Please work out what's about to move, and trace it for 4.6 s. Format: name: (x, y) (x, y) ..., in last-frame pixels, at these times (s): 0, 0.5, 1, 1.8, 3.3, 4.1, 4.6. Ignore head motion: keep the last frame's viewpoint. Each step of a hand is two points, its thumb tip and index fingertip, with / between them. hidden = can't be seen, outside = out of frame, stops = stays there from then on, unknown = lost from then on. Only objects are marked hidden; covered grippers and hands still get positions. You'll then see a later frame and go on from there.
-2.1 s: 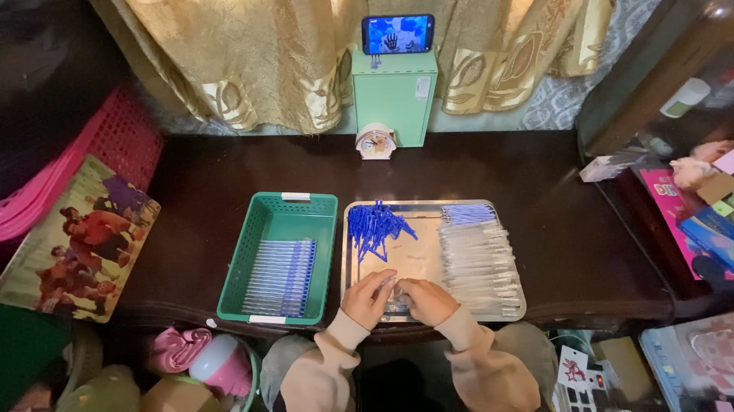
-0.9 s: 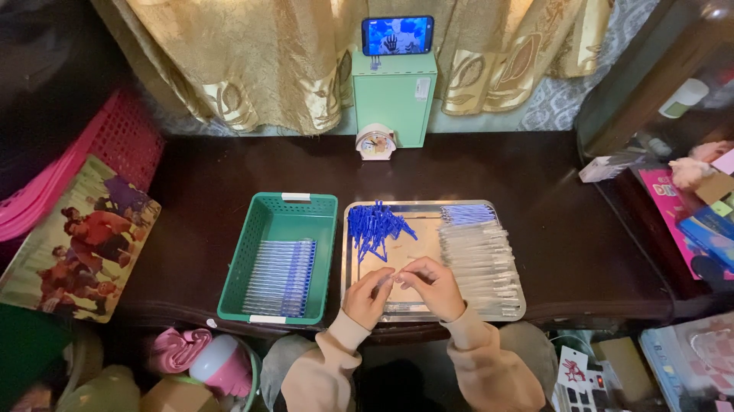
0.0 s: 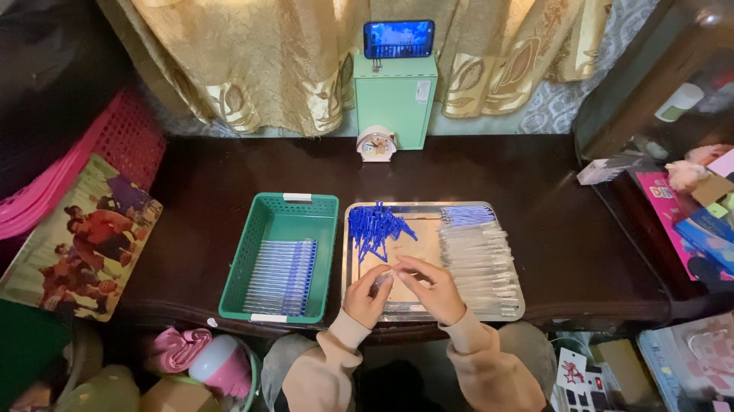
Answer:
pen ink refill: hidden hidden hidden hidden (422, 263) (398, 274) hidden
right hand: (398, 275)/(396, 257) (455, 231)/(458, 221) (473, 222)/(473, 221) (476, 214)/(470, 217) (409, 273)/(406, 270) (406, 270)/(399, 254) (415, 230)/(412, 226)

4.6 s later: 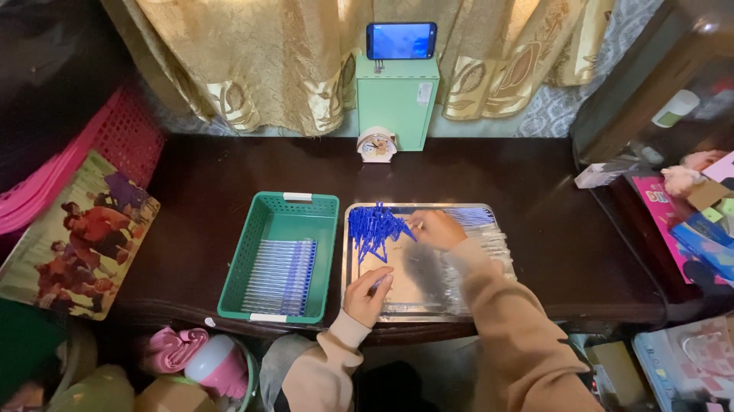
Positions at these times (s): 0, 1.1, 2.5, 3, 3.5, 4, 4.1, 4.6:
blue pen clicker piece: hidden hidden (407, 219) (415, 247) (405, 271) (406, 274) (406, 274) (397, 284)
right hand: (414, 230)/(411, 226) (409, 240)/(410, 224) (418, 222)/(415, 217) (430, 244)/(420, 246) (418, 265)/(408, 267) (415, 269)/(407, 272) (415, 270)/(408, 272) (404, 280)/(395, 281)

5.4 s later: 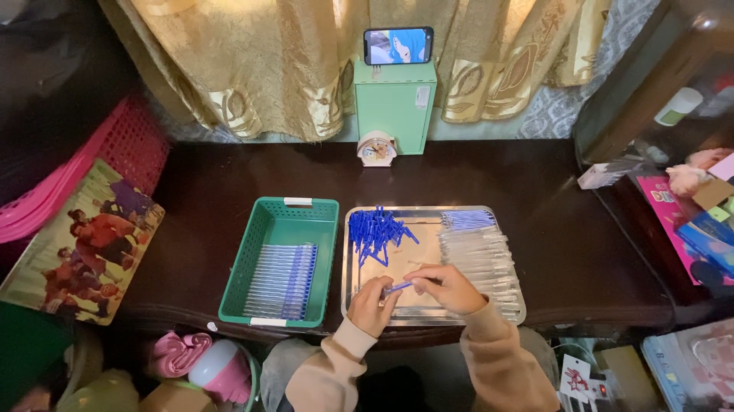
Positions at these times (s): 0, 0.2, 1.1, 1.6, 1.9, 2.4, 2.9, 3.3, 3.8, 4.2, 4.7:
clear pen barrel: (391, 290) (395, 286) (277, 270) (275, 288) (281, 306) hidden hidden hidden hidden hidden hidden
blue pen clicker piece: (405, 285) (411, 281) (300, 266) (299, 291) hidden hidden hidden hidden hidden hidden hidden
left hand: (398, 293)/(392, 284) (388, 293)/(390, 285) (244, 285)/(264, 268) (259, 289)/(260, 291) (268, 306)/(273, 306) (264, 314)/(275, 321) (265, 315)/(270, 319) (266, 315)/(268, 316) (269, 314)/(273, 318) (283, 317)/(277, 311) (276, 311)/(276, 310)
right hand: (413, 281)/(402, 280) (421, 278)/(410, 279) (418, 288)/(405, 278) (420, 286)/(409, 272) (420, 286)/(408, 272) (418, 290)/(407, 274) (419, 292)/(407, 275) (419, 295)/(407, 276) stops

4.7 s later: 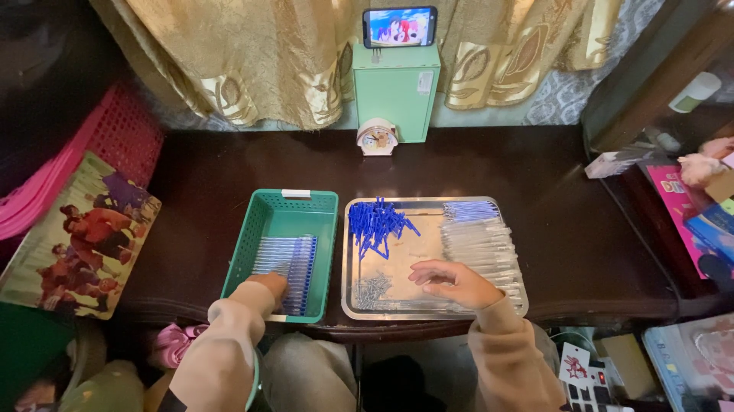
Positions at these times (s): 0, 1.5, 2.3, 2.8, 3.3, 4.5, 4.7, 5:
left hand: (277, 302)/(277, 301) (261, 295)/(263, 296) (278, 307)/(263, 293) (270, 300)/(264, 291) (265, 283)/(266, 289) (257, 299)/(263, 299) (258, 281)/(262, 285) (254, 288)/(261, 288)

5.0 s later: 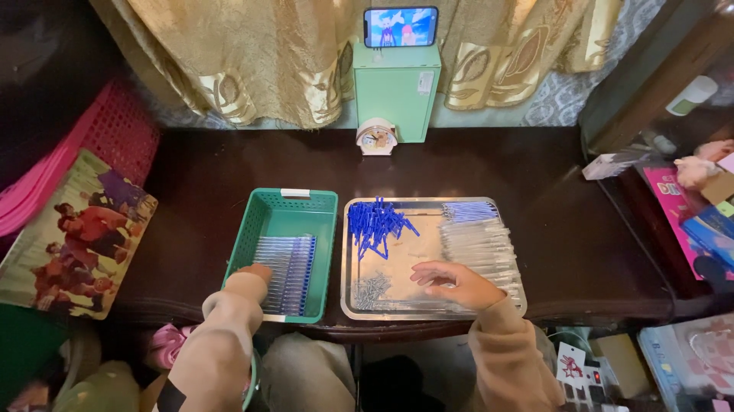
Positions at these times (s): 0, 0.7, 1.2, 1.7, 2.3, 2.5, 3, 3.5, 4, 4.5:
left hand: (252, 287)/(258, 288) (275, 253)/(284, 244) (290, 254)/(296, 236) (290, 248)/(297, 234) (289, 234)/(296, 219) (352, 217)/(356, 215) (483, 243)/(488, 235) (487, 248)/(489, 238) (486, 243)/(488, 234) (481, 250)/(491, 226)
right hand: (427, 294)/(414, 267) (426, 293)/(414, 268) (425, 294)/(413, 269) (425, 294)/(412, 270) (442, 289)/(429, 262) (473, 278)/(465, 254) (498, 269)/(494, 249) (489, 269)/(485, 250) stops

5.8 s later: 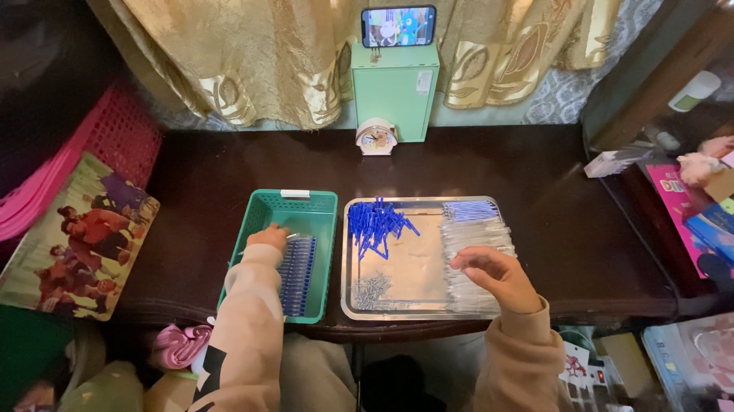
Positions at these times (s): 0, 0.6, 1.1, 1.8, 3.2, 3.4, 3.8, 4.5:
clear pen barrel: (288, 237) (288, 238) (288, 237) hidden (383, 280) stops
left hand: (278, 241)/(290, 238) (277, 240)/(288, 242) (274, 239)/(288, 239) (420, 283)/(422, 272) (398, 274)/(398, 266) stops
right hand: (464, 271)/(457, 253) (462, 272)/(455, 253) (462, 275)/(455, 255) (397, 300)/(398, 298) (398, 308)/(397, 304) (399, 308)/(398, 303) (400, 307)/(399, 300) (399, 294)/(399, 290)

